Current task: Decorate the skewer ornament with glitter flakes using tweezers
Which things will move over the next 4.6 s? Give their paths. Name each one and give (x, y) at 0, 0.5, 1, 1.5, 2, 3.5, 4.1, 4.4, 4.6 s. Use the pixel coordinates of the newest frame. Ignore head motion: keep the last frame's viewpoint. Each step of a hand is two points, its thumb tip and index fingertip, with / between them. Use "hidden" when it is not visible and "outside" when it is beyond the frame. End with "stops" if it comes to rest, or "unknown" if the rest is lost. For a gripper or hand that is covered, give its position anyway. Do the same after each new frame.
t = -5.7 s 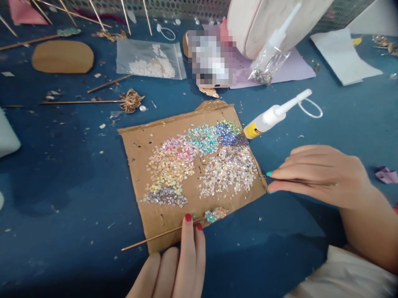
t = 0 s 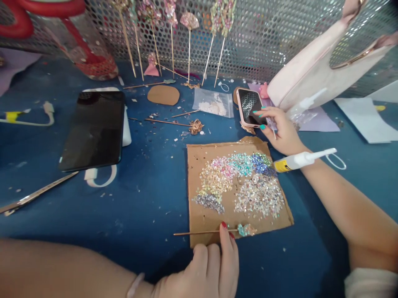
metal tweezers: (271, 126) (292, 123) (323, 164) (314, 155) (313, 144) outside (325, 210) (303, 212) (299, 222)
left hand: (222, 267)/(228, 239) (221, 266)/(229, 240) (222, 262)/(230, 238) (218, 270)/(226, 240) (218, 267)/(229, 241) (216, 260)/(230, 236) (214, 262)/(231, 237) stops
right hand: (262, 127)/(259, 117) (278, 116)/(274, 112) (335, 168)/(306, 147) (305, 159)/(303, 147) (320, 153)/(315, 145) (317, 197)/(395, 186) (309, 212)/(281, 195) (280, 215)/(268, 204) (273, 229)/(276, 224)

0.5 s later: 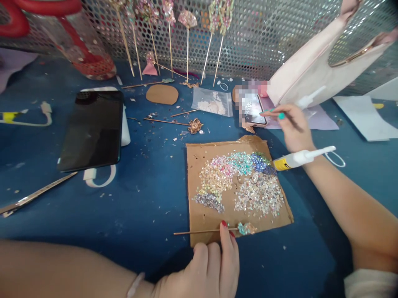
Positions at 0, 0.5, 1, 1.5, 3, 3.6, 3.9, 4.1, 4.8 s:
metal tweezers: (291, 121) (322, 162) (314, 153) (312, 142) outside (325, 208) (302, 210) (299, 220) (284, 224)
left hand: (222, 264)/(229, 238) (222, 261)/(230, 237) (218, 268)/(226, 239) (218, 265)/(229, 239) (216, 258)/(230, 235) (214, 261)/(231, 236) (214, 260)/(230, 236) (213, 262)/(231, 237) (217, 263)/(232, 238)
right hand: (278, 114)/(273, 111) (334, 166)/(305, 145) (304, 157)/(302, 145) (320, 151)/(314, 143) (317, 195)/(394, 182) (309, 210)/(281, 193) (280, 213)/(268, 202) (273, 227)/(275, 222) (257, 230)/(263, 227)

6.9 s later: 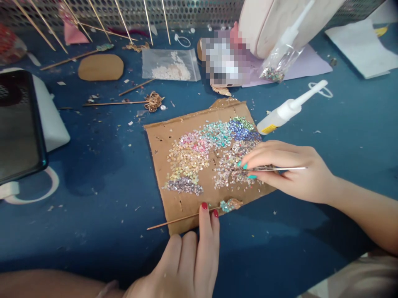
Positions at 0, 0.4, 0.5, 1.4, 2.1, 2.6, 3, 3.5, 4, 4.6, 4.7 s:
metal tweezers: (271, 169) (275, 167) (273, 165) (268, 163) (275, 165) (275, 164) (276, 164) (280, 170) (283, 163) (279, 169) (279, 170)
left hand: (206, 241)/(216, 217) (205, 241)/(216, 218) (205, 241)/(216, 219) (209, 239)/(215, 217) (199, 250)/(213, 227) (212, 252)/(214, 226) (212, 253)/(215, 228) (203, 249)/(211, 227) (195, 245)/(212, 226) stops
right hand: (248, 172)/(247, 174) (249, 171)/(250, 171) (246, 169)/(248, 170) (243, 164)/(244, 169) (250, 165)/(249, 173) (251, 164)/(251, 170) (253, 162)/(253, 170) (253, 170)/(251, 179) (255, 162)/(257, 172) (253, 168)/(254, 173) (252, 167)/(253, 173)

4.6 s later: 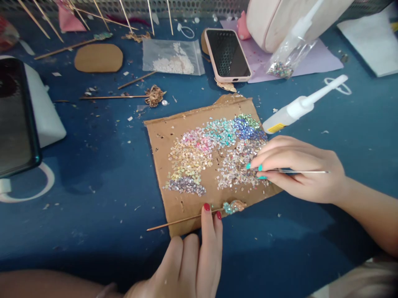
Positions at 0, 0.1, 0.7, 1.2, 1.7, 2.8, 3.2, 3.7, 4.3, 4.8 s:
metal tweezers: (287, 171) (287, 171) (289, 169) (286, 172) (285, 169) (281, 172) (280, 170) stops
left hand: (196, 246)/(212, 223) (196, 247)/(212, 224) (194, 249)/(213, 227) (198, 254)/(214, 230) (207, 245)/(221, 224) (204, 241)/(217, 223) (203, 239)/(216, 222) (203, 238)/(216, 220) (218, 269)/(227, 225) (202, 241)/(217, 219)

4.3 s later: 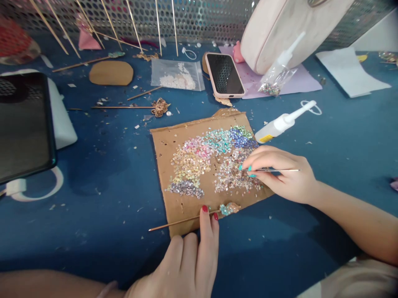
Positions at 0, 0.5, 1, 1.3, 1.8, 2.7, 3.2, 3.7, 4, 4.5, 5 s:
metal tweezers: (269, 171) (270, 173) (271, 172) (271, 174) (271, 174) (270, 174) (268, 176) (269, 177) (276, 187) (272, 199) (271, 200)
left hand: (214, 273)/(223, 228) (199, 245)/(214, 221) (201, 246)/(213, 223) (199, 245)/(212, 223) (199, 246)/(213, 222) (201, 248)/(214, 223) (205, 243)/(215, 222) (207, 243)/(216, 222) (207, 244)/(217, 222) stops
right hand: (250, 168)/(250, 174) (252, 168)/(251, 176) (252, 168)/(251, 177) (252, 171)/(250, 179) (251, 170)/(250, 180) (251, 170)/(248, 179) (247, 172)/(247, 180) (248, 174)/(247, 182) (251, 189)/(252, 193) (249, 202)/(250, 207) (250, 202)/(250, 207)

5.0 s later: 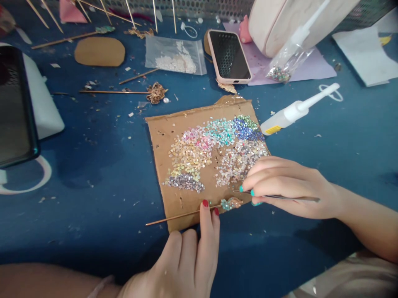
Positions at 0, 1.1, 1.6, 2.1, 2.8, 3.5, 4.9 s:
metal tweezers: (277, 196) (282, 194) (280, 196) (282, 197) (289, 207) (292, 206) (291, 213)
right hand: (253, 198)/(253, 203) (256, 194)/(262, 197) (255, 197)/(258, 200) (254, 196)/(259, 199) (257, 203)/(262, 207) (262, 198)/(264, 202) (260, 204)/(260, 209)

